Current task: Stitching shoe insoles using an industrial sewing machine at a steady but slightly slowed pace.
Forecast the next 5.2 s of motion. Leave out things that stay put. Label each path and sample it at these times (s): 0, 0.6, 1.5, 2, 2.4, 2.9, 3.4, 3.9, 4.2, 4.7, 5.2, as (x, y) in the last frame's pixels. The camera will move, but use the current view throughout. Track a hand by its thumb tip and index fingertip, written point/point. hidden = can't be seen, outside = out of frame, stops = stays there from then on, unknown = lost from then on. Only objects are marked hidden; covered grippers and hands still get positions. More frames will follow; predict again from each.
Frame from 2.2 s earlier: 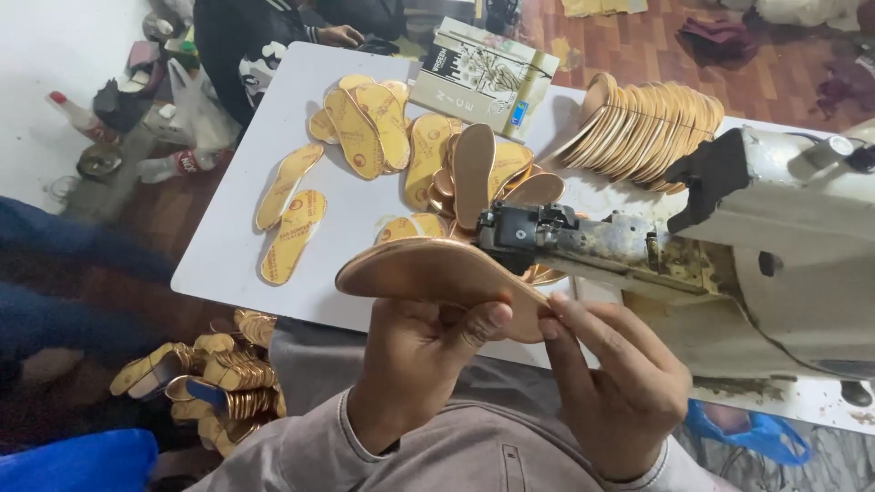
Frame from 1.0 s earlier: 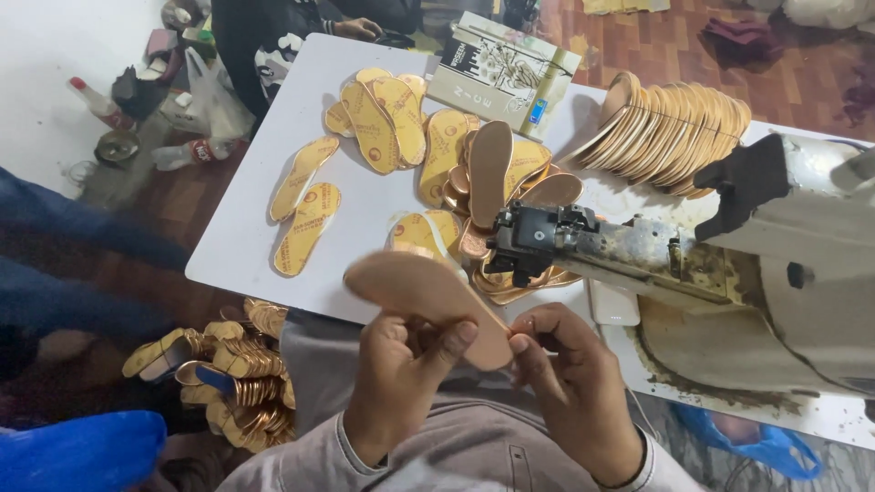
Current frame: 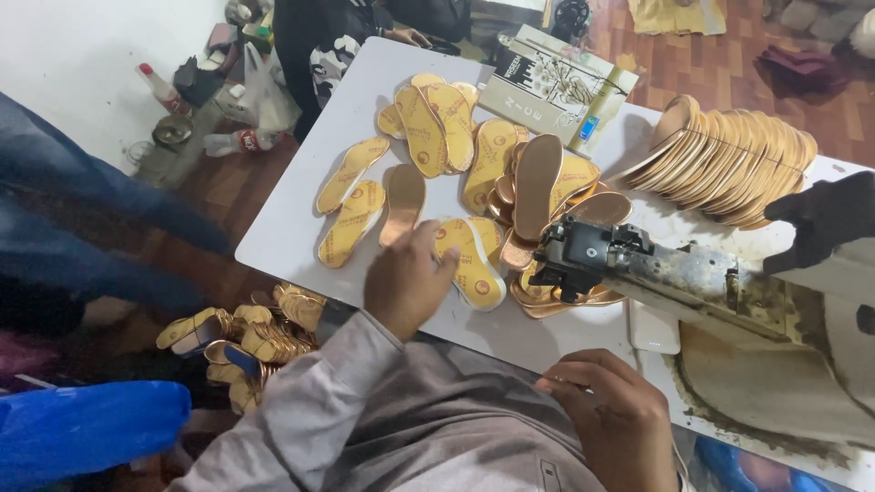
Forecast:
yellow-backed insole with gold trim: (468, 264) (471, 259) (582, 350) (629, 330) (649, 334) (622, 320) (604, 245) (611, 245) (610, 226) (560, 210) (574, 220)
left hand: (456, 249)/(440, 223) (476, 298)/(419, 232) (580, 355)/(558, 342) (587, 327)/(583, 276) (585, 337)/(594, 320) (607, 384)/(598, 346) (600, 243)/(584, 226) (602, 258)/(575, 228) (604, 230)/(562, 222) (591, 237)/(541, 217) (592, 233)/(598, 181)
right hand: (549, 382)/(543, 386) (535, 370)/(539, 326) (590, 384)/(565, 410) (629, 351)/(609, 360) (639, 359)/(617, 357) (633, 340)/(621, 352) outside (874, 236)/outside outside outside/(864, 237) outside/(864, 233)

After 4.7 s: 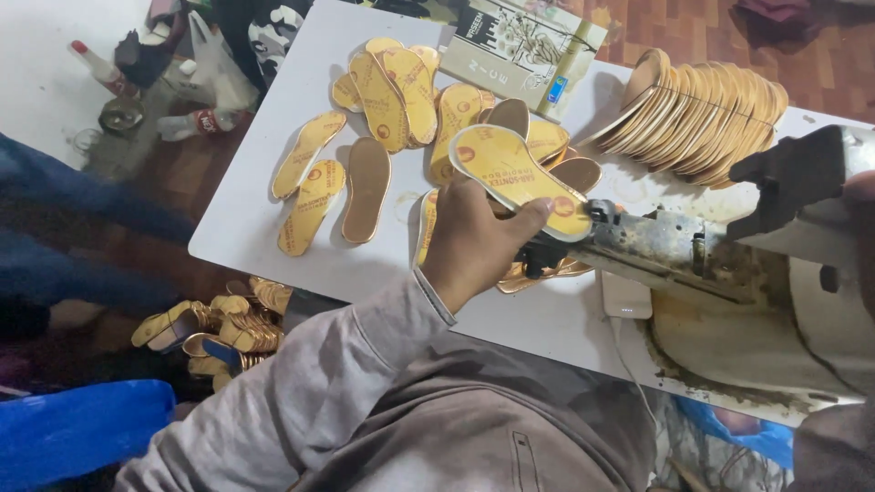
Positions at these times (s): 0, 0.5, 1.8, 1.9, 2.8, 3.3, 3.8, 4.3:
yellow-backed insole with gold trim: (521, 182) (534, 191) (545, 184) (531, 183) (547, 203) (542, 251) (534, 146) (521, 369)
left hand: (556, 208)/(506, 189) (558, 203)/(563, 147) (549, 171)/(531, 181) (537, 174)/(515, 182) (576, 196)/(567, 187) (564, 228)/(538, 193) (524, 130)/(525, 140) (502, 327)/(471, 218)

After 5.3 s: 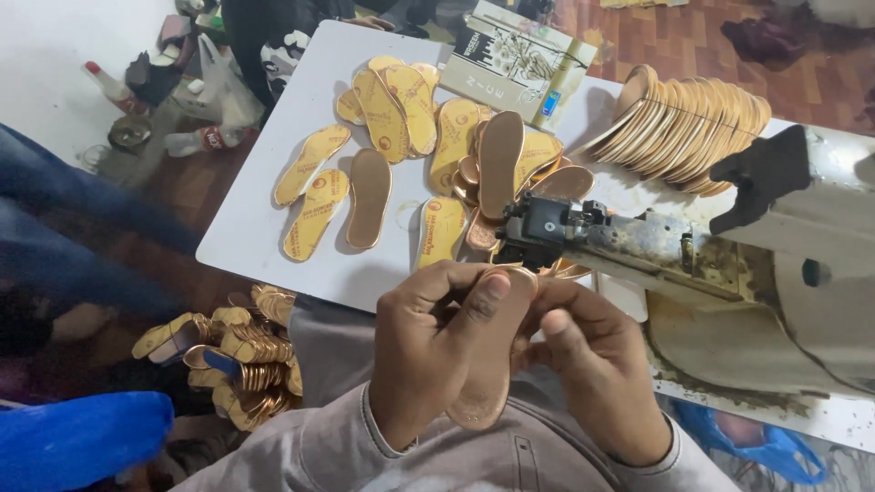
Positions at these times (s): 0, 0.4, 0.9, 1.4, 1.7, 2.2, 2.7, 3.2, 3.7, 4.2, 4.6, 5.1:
yellow-backed insole with gold trim: (492, 346) (501, 355) (518, 353) (511, 339) (509, 339) (503, 340) (359, 200) (362, 189) stops
yellow-backed insole marked 21: (439, 235) (439, 235) (439, 235) (439, 235) (439, 235) (439, 235) (439, 235) (426, 229) (445, 296) (537, 314) (550, 304) (570, 296)
left hand: (502, 284)/(504, 282) (505, 305)/(503, 262) (525, 338)/(549, 320) (510, 345)/(533, 322) (506, 343)/(525, 326) (480, 292)/(507, 304) (338, 201)/(353, 210) (443, 265)/(419, 218) (437, 309)/(445, 249) (520, 349)/(508, 325) (542, 347)/(493, 354) (523, 345)/(527, 253)
right hand: (551, 320)/(519, 300) (528, 320)/(540, 274) (546, 347)/(563, 333) (543, 335)/(549, 328) (538, 339)/(546, 336) (517, 334)/(521, 324) (544, 319)/(530, 304) (513, 354)/(507, 333) (473, 330)/(462, 335) (544, 351)/(512, 356) (564, 332)/(557, 341) (588, 321)/(574, 336)

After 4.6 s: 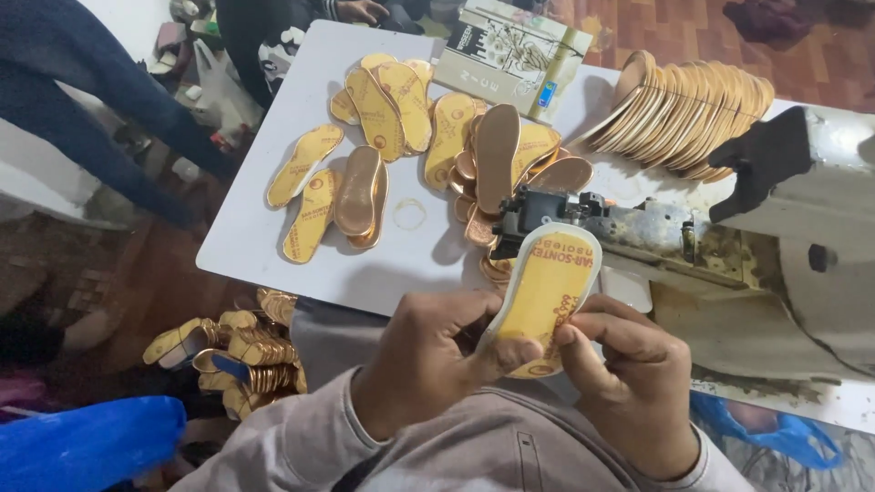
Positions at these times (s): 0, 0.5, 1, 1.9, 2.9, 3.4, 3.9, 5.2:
yellow-backed insole marked 21: (541, 301) (563, 292) (565, 224) (517, 173) (534, 209) (526, 241) (537, 247) (547, 212)
left hand: (535, 345)/(488, 353) (516, 343)/(519, 249) (553, 222)/(552, 219) (521, 180)/(507, 181) (561, 195)/(557, 191) (555, 216)/(521, 204) (550, 231)/(541, 217) (545, 196)/(525, 178)
right hand: (561, 327)/(555, 336) (584, 315)/(572, 331) (782, 205)/outside unknown

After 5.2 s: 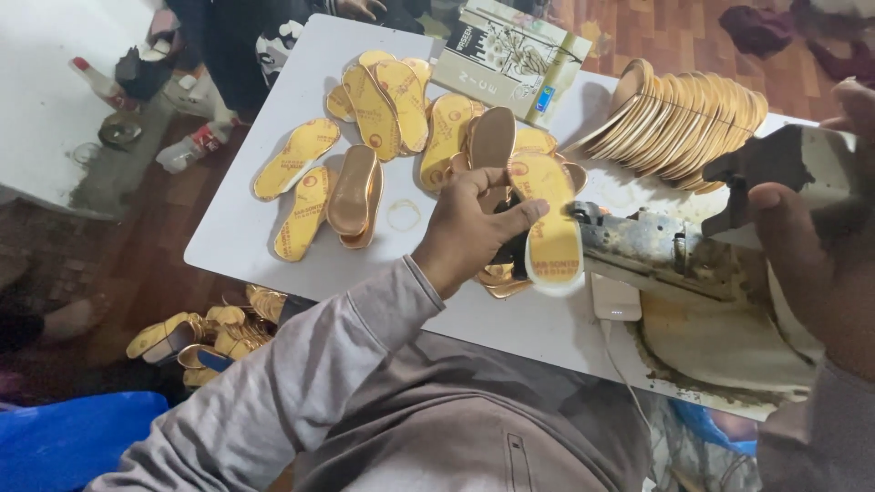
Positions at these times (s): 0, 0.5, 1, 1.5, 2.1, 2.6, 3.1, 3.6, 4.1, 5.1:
yellow-backed insole marked 21: (547, 221) (542, 184) (501, 198) (529, 199) (547, 219) (558, 254) (544, 218) (544, 218) (544, 218) (584, 303)
left hand: (545, 204)/(525, 185) (542, 174)/(536, 176) (509, 199)/(501, 217) (543, 202)/(545, 164) (562, 206)/(526, 205) (558, 240)/(513, 239) (520, 158)/(514, 146) (457, 219)/(451, 134) (502, 239)/(515, 192) (558, 296)/(569, 262)
right hand: (763, 190)/(842, 95) (764, 193)/(837, 103) (757, 194)/(810, 241) (770, 186)/(844, 98) (763, 185)/(849, 101) (770, 184)/(850, 98) (767, 187)/(852, 102) (768, 190)/(839, 103) (762, 190)/(852, 103) (649, 320)/(646, 315)

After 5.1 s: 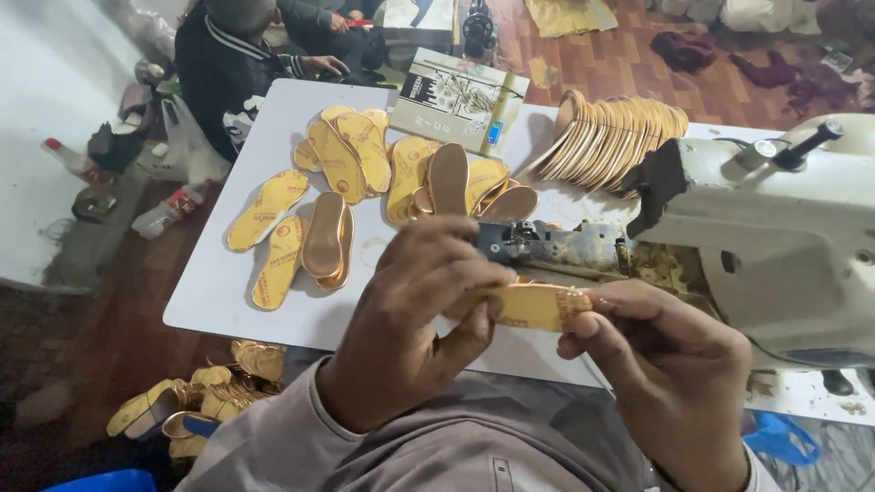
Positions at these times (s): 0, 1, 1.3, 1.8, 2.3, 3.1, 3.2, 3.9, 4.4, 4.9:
yellow-backed insole marked 21: (526, 306) (516, 302) (511, 298) (536, 311) (546, 321) (557, 335) (560, 338) (567, 340) (534, 299) (542, 314)
left hand: (489, 299)/(496, 268) (570, 337)/(566, 331) (560, 331)/(560, 319) (581, 355)/(587, 345) (591, 370)/(600, 356) (597, 384)/(603, 368) (599, 390)/(600, 377) (605, 379)/(611, 367) (578, 327)/(570, 306) (567, 311)/(572, 312)
right hand: (579, 313)/(579, 310) (639, 341)/(611, 341) (618, 349)/(601, 340) (631, 351)/(611, 369) (633, 343)/(618, 367) (635, 347)/(616, 363) (638, 349)/(614, 359) (647, 343)/(617, 362) (628, 365)/(607, 360) (623, 370)/(614, 348)

